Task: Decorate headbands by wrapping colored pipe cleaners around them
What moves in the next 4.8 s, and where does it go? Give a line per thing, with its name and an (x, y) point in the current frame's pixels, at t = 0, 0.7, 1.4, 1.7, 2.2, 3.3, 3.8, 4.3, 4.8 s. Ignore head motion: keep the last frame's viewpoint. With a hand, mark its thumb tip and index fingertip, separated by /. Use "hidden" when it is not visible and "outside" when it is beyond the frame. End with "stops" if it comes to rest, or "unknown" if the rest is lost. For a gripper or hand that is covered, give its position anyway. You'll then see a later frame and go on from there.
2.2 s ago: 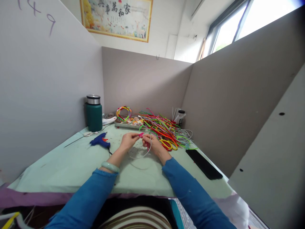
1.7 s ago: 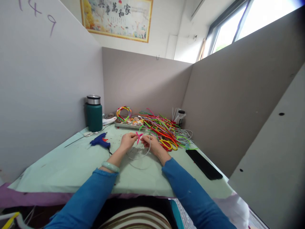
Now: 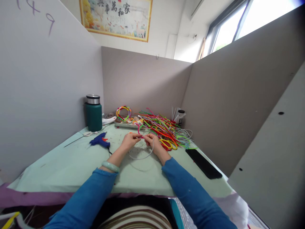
left hand: (141, 139)/(142, 137) (141, 139)/(142, 140) (142, 141)/(143, 136) (141, 142)/(143, 139) (141, 140)/(141, 141) (143, 138)/(140, 144) (141, 136)/(141, 139) (141, 139)/(143, 137) (141, 140)/(144, 138)

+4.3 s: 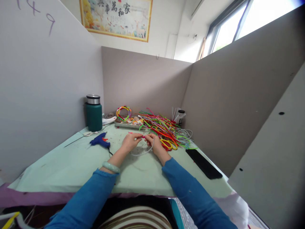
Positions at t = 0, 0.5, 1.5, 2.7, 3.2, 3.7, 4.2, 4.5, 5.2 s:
thin white headband: (152, 146) (153, 148) (154, 149) (156, 151) (156, 151) (156, 151) (154, 150) (153, 146) (151, 149)
left hand: (142, 139)/(143, 137) (141, 140)/(144, 138) (141, 137)/(142, 138) (142, 140)/(141, 141) stops

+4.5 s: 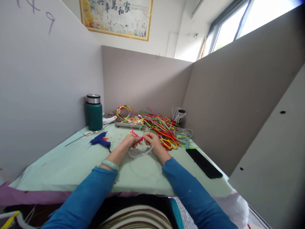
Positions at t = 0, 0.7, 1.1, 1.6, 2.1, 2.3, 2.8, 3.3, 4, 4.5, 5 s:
left hand: (143, 136)/(141, 143) (142, 136)/(140, 141) (141, 136)/(141, 137) (141, 139)/(143, 136) (141, 138)/(143, 138) (142, 137)/(143, 139) (143, 137)/(143, 135) (141, 141)/(143, 136) (143, 139)/(142, 142) stops

